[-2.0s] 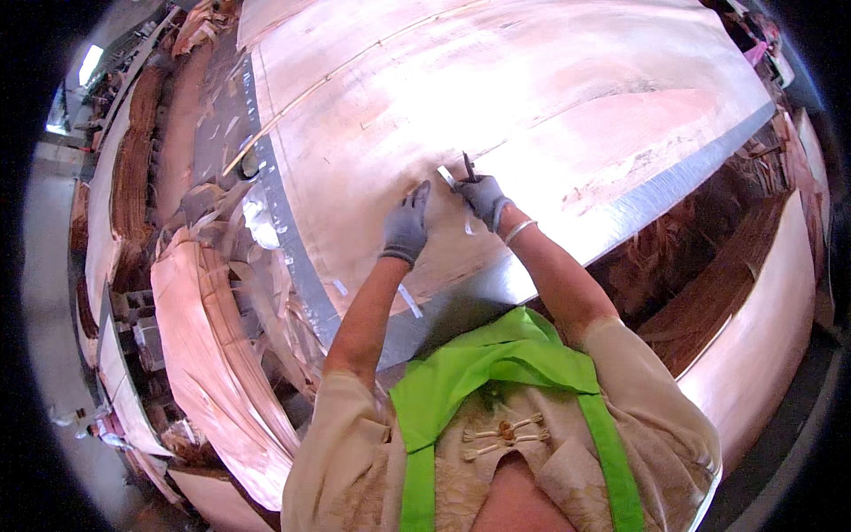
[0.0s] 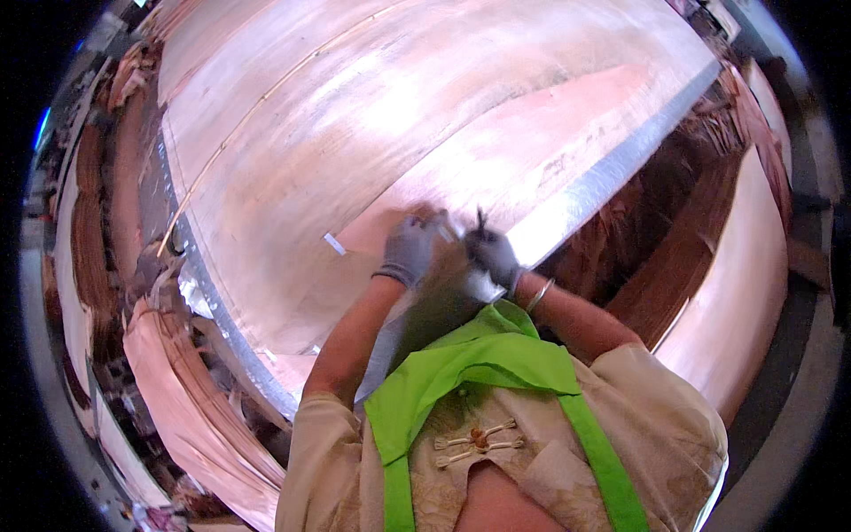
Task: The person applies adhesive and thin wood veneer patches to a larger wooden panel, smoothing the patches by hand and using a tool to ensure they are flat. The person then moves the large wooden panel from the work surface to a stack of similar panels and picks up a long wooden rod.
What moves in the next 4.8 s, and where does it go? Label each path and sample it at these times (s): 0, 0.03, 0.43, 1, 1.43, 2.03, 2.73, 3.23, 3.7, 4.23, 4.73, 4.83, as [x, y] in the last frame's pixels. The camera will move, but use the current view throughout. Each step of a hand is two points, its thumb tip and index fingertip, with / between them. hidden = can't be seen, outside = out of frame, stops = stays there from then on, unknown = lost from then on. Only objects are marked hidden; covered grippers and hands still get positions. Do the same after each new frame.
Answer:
slim black knife: [481, 226] [489, 202] [477, 121] [567, 137] [558, 142] [538, 252] [357, 346] [349, 344] [355, 371] [550, 215] [576, 94] [571, 92]
white adhesive tape strip: [452, 230] [463, 204] hidden hidden hidden hidden [330, 356] hidden hidden hidden [569, 83] [564, 83]
left hand: [430, 237]/[440, 210] [427, 230]/[436, 203] [454, 158]/[458, 134] [520, 158]/[530, 135] [534, 164]/[545, 150] [324, 350]/[316, 327] [331, 366]/[323, 348] [334, 357]/[335, 342] [335, 361]/[336, 348] [323, 347]/[320, 325] [470, 201]/[469, 180] [471, 199]/[470, 178]
right hand: [466, 231]/[466, 239] [473, 211]/[472, 218] [464, 129]/[465, 134] [552, 149]/[556, 151] [555, 148]/[561, 148] [531, 269]/[528, 263] [350, 362]/[350, 362] [339, 355]/[344, 359] [347, 374]/[349, 375] [537, 219]/[533, 217] [561, 83]/[563, 91] [554, 85]/[557, 93]

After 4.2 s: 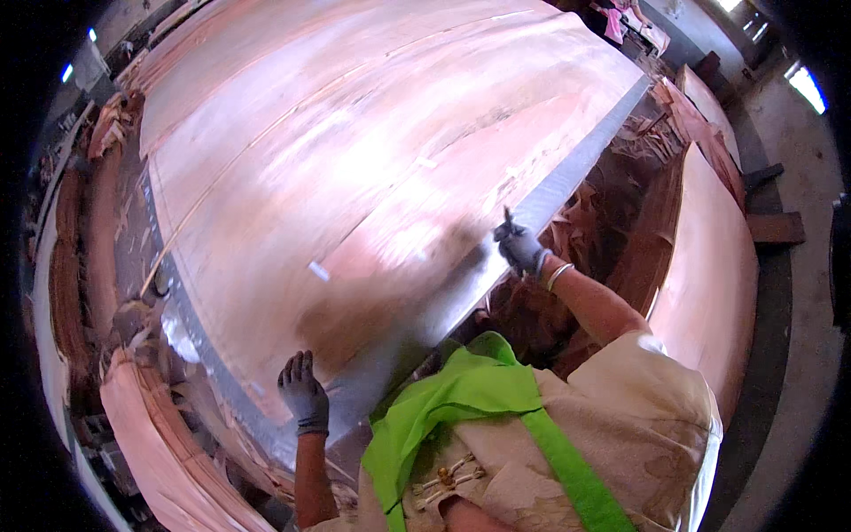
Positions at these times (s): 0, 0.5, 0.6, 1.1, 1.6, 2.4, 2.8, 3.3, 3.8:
slim black knife: [509, 229] [518, 128] [513, 128] [503, 123] [478, 21] outside outside outside [331, 7]
white adhesive tape strip: hidden [510, 118] [505, 120] [513, 109] [522, 96] stops
white adhesive tape strip: hidden hidden hidden hidden outside outside outside outside [264, 22]
left hand: [312, 378]/[308, 354] [437, 229]/[434, 211] [438, 227]/[435, 209] [439, 231]/[436, 211] [443, 223]/[439, 207] [359, 219]/[347, 196] [322, 155]/[311, 123] [263, 130]/[246, 111] [234, 12]/[228, 2]
right hand: [499, 236]/[494, 234] [504, 121]/[506, 128] [498, 124]/[501, 131] [499, 126]/[509, 131] [464, 22]/[455, 25] outside outside outside [328, 22]/[327, 21]

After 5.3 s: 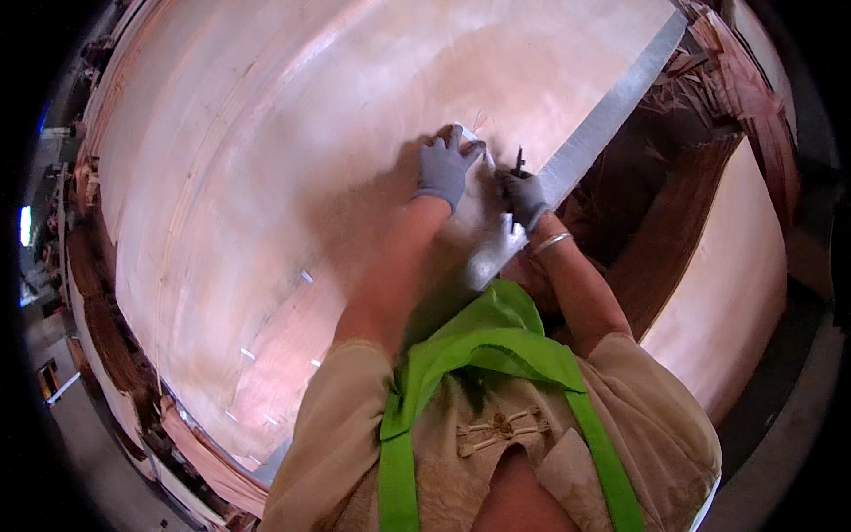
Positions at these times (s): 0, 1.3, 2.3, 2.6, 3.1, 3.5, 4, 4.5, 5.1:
slim black knife: [517, 170] [392, 172] hidden hidden hidden hidden [253, 435] [264, 454] [185, 415]
left hand: [455, 162]/[483, 145] [377, 218]/[381, 213] outside outside outside outside outside [226, 464]/[226, 457] [164, 400]/[165, 393]
right hand: [497, 170]/[498, 179] [384, 178]/[381, 166] [419, 348]/[427, 348] [363, 411]/[368, 410] [294, 452]/[297, 451] [257, 477]/[259, 475] [249, 433]/[253, 435] [258, 445]/[261, 451] [182, 414]/[184, 412]

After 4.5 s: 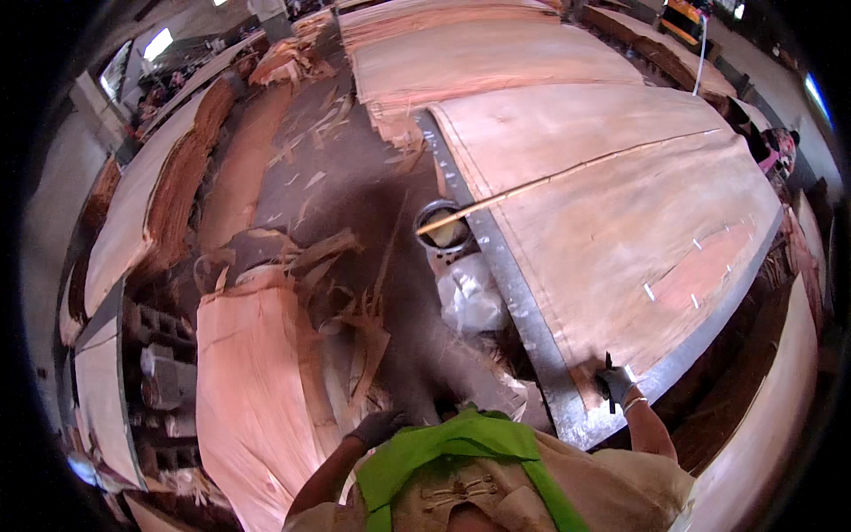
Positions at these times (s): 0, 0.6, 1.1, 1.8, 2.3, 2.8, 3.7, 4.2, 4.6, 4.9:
large wood veneer sheet: [618, 199] [618, 199] [618, 199] [569, 135] [575, 132] [581, 90] [607, 121] [612, 143] [626, 193] [677, 301]
long thin bamboo rod: [605, 157] [605, 157] [605, 157] [605, 157] [588, 151] [582, 124] [561, 110] [615, 171] [627, 224] [683, 332]
slim black knife: [610, 380] [449, 287] hidden hidden hidden hidden hidden [526, 213] [550, 309] [565, 430]
left hand: [400, 426]/[404, 414] [339, 257]/[344, 253] [380, 170]/[383, 165] [448, 132]/[444, 121] [440, 114]/[437, 115] [517, 85]/[525, 84] [434, 165]/[446, 170] [437, 246]/[448, 256] [420, 263]/[421, 271] [429, 338]/[434, 343]
right hand: [598, 370]/[602, 378] [439, 281]/[434, 284] [444, 239]/[444, 240] [459, 254]/[453, 255] [447, 242]/[446, 243] [443, 200]/[444, 204] [424, 176]/[426, 177] [517, 203]/[519, 212] [523, 260]/[528, 273] [561, 406]/[547, 409]

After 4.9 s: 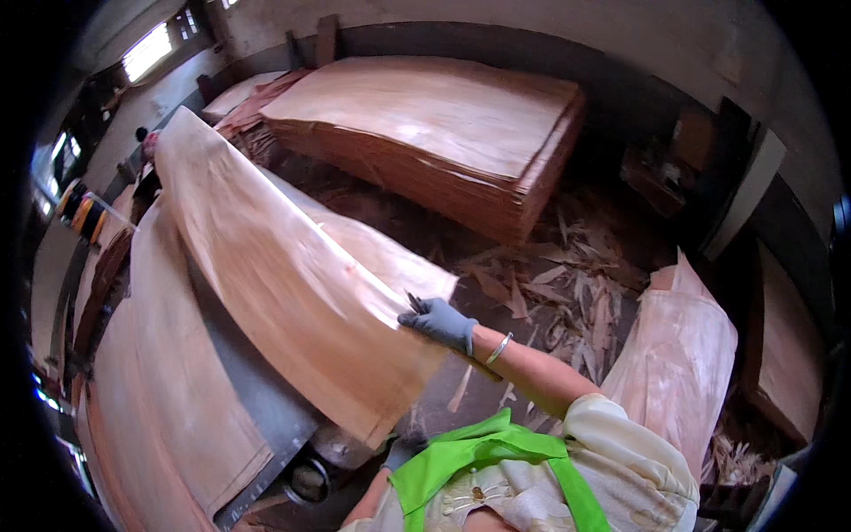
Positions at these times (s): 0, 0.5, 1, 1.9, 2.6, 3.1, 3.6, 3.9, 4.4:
large wood veneer sheet: [286, 259] [375, 166] [430, 123] [465, 85] [485, 77] [489, 80] [478, 87] [474, 88] [485, 115]
slim black knife: [416, 305] [529, 167] [573, 99] [566, 83] [566, 90] [562, 93] [559, 96] [556, 98] [566, 108]
left hand: [423, 448]/[425, 442] [466, 349]/[465, 343] [451, 253]/[457, 250] [439, 184]/[430, 188] [501, 155]/[487, 161] [524, 190]/[514, 197] [506, 196]/[496, 201] [493, 203]/[484, 212] [504, 211]/[504, 216]
right hand: [398, 320]/[408, 328] [516, 171]/[519, 182] [565, 100]/[564, 107] [562, 88]/[563, 90] [564, 92]/[563, 92] [570, 100]/[570, 100] [560, 101]/[560, 101] [557, 99]/[558, 98] [563, 111]/[560, 110]

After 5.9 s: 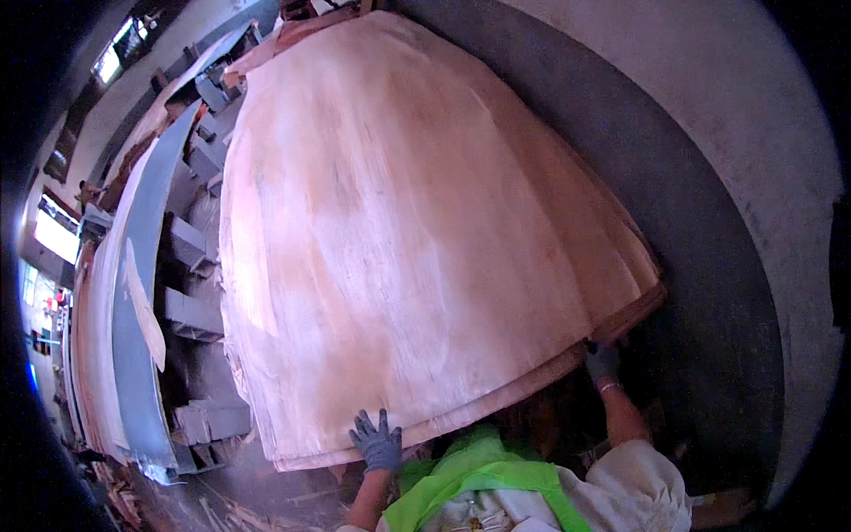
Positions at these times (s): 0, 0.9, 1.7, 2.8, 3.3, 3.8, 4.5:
long thin bamboo rod: hidden [621, 177] [507, 110] [382, 200] [358, 210] [367, 219] [299, 290]
slim black knife: hidden hidden [595, 249] [490, 373] [430, 392] [434, 385] [333, 425]
left hand: [396, 428]/[378, 409] [395, 423]/[381, 405] [399, 423]/[385, 406] [289, 424]/[275, 426] [281, 429]/[279, 431] [292, 422]/[287, 421] [293, 425]/[289, 427]
right hand: [588, 348]/[600, 338] [695, 294]/[701, 286] [580, 253]/[590, 251] [472, 374]/[475, 385] [416, 396]/[424, 401] [422, 391]/[427, 396] [323, 433]/[321, 435]

